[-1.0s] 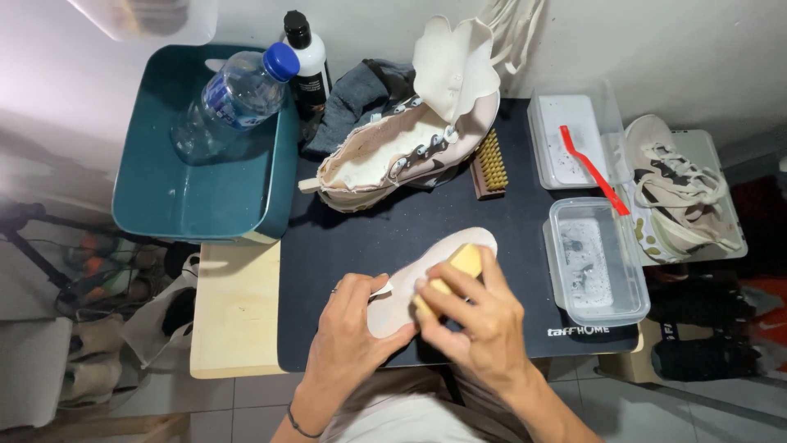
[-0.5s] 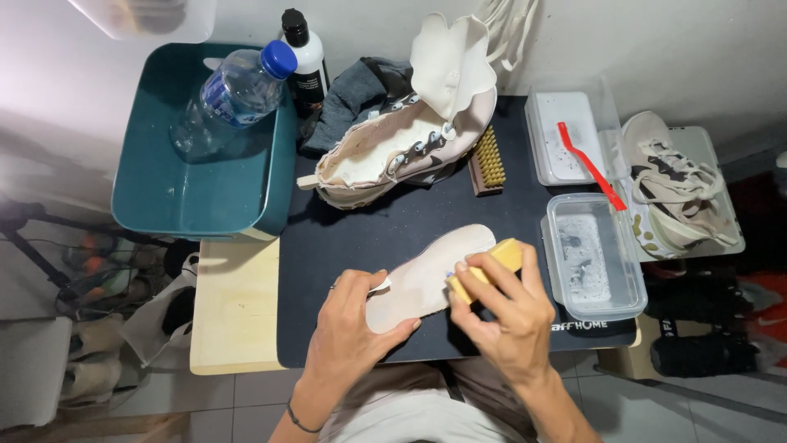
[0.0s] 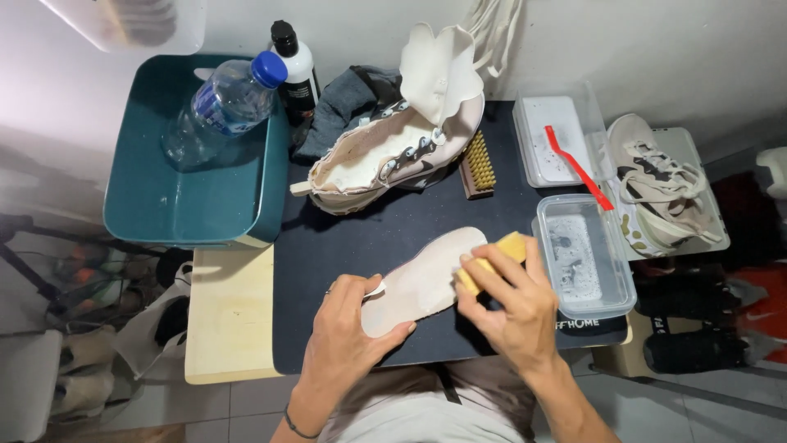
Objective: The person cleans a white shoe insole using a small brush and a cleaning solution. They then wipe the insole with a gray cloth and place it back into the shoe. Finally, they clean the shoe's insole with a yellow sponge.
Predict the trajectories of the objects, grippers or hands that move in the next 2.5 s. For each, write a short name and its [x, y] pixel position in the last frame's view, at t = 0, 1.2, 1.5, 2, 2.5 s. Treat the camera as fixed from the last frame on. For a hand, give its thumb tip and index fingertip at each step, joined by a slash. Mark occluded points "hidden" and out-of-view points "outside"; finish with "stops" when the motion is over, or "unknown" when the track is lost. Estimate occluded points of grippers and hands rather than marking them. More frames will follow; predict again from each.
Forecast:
yellow sponge-like scrub brush: [492, 262] [459, 245] [466, 262] [496, 256] [465, 268]
right hand: [460, 273]/[463, 269] [429, 256]/[430, 251] [436, 273]/[438, 267] [465, 264]/[470, 257] [440, 283]/[444, 277]

